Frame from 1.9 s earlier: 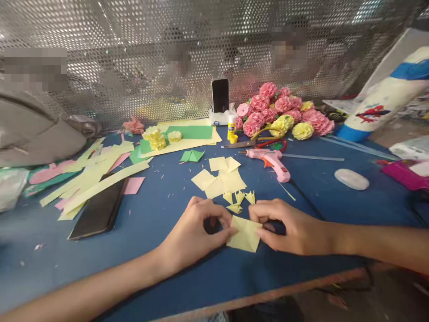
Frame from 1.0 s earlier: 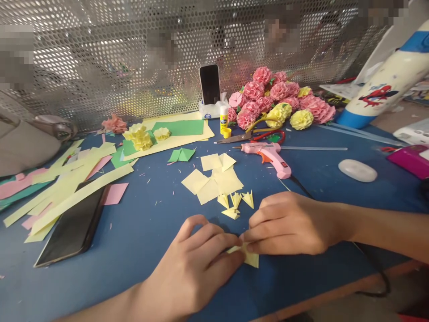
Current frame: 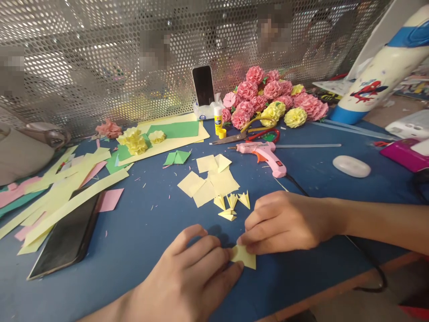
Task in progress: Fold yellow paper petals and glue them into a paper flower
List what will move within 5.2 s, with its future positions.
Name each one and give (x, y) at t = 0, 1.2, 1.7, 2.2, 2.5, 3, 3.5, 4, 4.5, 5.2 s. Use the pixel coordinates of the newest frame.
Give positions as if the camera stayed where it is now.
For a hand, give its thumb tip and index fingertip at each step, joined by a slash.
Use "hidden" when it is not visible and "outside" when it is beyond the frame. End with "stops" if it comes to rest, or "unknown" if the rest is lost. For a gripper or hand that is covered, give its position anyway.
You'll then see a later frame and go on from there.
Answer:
small yellow origami paper: (244, 256) (245, 246) (241, 239) (241, 240) (244, 240) (250, 239) (246, 238) (247, 239) (245, 244) (246, 248)
left hand: (231, 277)/(242, 267) (233, 248)/(239, 241) (241, 272)/(237, 248) (250, 292)/(241, 260) (252, 304)/(241, 257) (250, 307)/(242, 255) (251, 306)/(247, 249) (255, 311)/(246, 253) (252, 309)/(248, 261) (246, 304)/(244, 270)
right hand: (261, 253)/(254, 253) (251, 226)/(256, 231) (257, 234)/(265, 242) (252, 252)/(263, 248) (256, 242)/(267, 241) (260, 238)/(274, 236) (255, 237)/(271, 236) (251, 242)/(260, 237) (252, 265)/(252, 245) (253, 247)/(245, 237)

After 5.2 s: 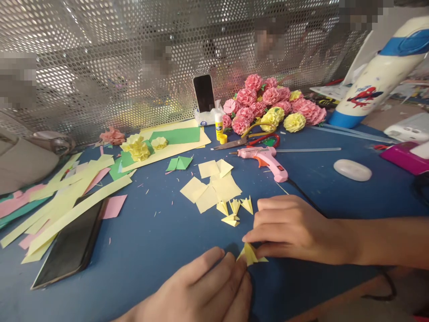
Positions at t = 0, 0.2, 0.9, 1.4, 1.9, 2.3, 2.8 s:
left hand: (253, 313)/(249, 278) (255, 314)/(251, 278) (255, 308)/(249, 270) (250, 295)/(244, 262) (248, 294)/(243, 264) (248, 295)/(245, 265) (251, 316)/(250, 276)
right hand: (258, 253)/(249, 243) (258, 248)/(251, 244) (258, 258)/(260, 246) (266, 260)/(269, 258) (268, 262)/(268, 261) (269, 262)/(268, 261) (266, 257)/(266, 256)

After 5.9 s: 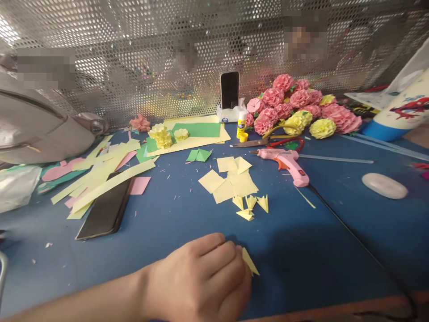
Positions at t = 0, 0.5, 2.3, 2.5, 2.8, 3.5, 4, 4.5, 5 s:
small yellow origami paper: (249, 261) (246, 245) (251, 257) (254, 256) (251, 253) (252, 251) (249, 247) (252, 247) (249, 243)
left hand: (250, 285)/(246, 276) (248, 280)/(246, 261) unknown

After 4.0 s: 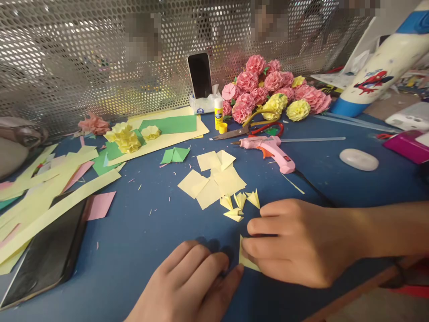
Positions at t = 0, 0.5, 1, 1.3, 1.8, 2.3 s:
left hand: (231, 276)/(238, 273) (230, 280)/(244, 268) (230, 286)/(245, 261) (232, 292)/(246, 261) (233, 283)/(247, 261) (235, 291)/(248, 263)
right hand: (256, 262)/(273, 261) (268, 271)/(282, 268) (253, 242)/(262, 245) (248, 244)/(250, 242) (240, 242)/(247, 241) (241, 249)/(246, 242)

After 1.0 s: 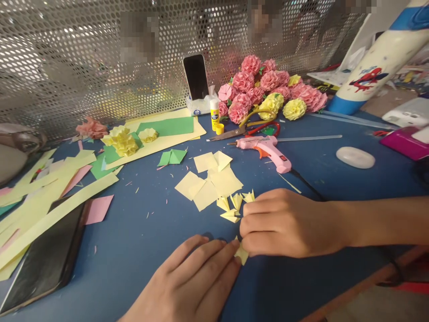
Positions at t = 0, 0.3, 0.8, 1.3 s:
right hand: (249, 243)/(259, 246) (245, 245)/(246, 243) (236, 243)/(244, 242) (237, 250)/(242, 243)

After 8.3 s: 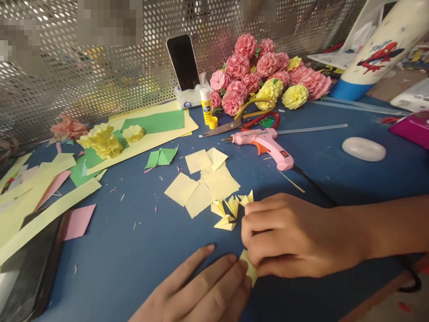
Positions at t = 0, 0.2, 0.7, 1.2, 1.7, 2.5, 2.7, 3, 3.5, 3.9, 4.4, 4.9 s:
small yellow origami paper: (249, 267) (253, 269) (250, 269) (251, 267) (252, 268) (252, 270) (250, 270) (251, 276) (250, 276) (250, 273) (250, 272) (249, 264)
left hand: (229, 315)/(252, 287) outside/(251, 290) (227, 309)/(249, 279) (232, 307)/(250, 276) (235, 313)/(251, 282) (237, 318)/(254, 282) (233, 320)/(254, 283) (232, 316)/(254, 283) outside/(253, 287) outside/(252, 285) outside/(256, 290) outside/(255, 290)
right hand: (254, 269)/(258, 265) (256, 284)/(255, 264) (268, 275)/(262, 269) (267, 270)/(266, 268) (266, 272)/(270, 267) (275, 283)/(261, 270) (279, 293)/(262, 276) (269, 285)/(257, 272) (257, 279)/(258, 266) (249, 266)/(252, 263) (250, 263)/(254, 262) (269, 291)/(258, 277)

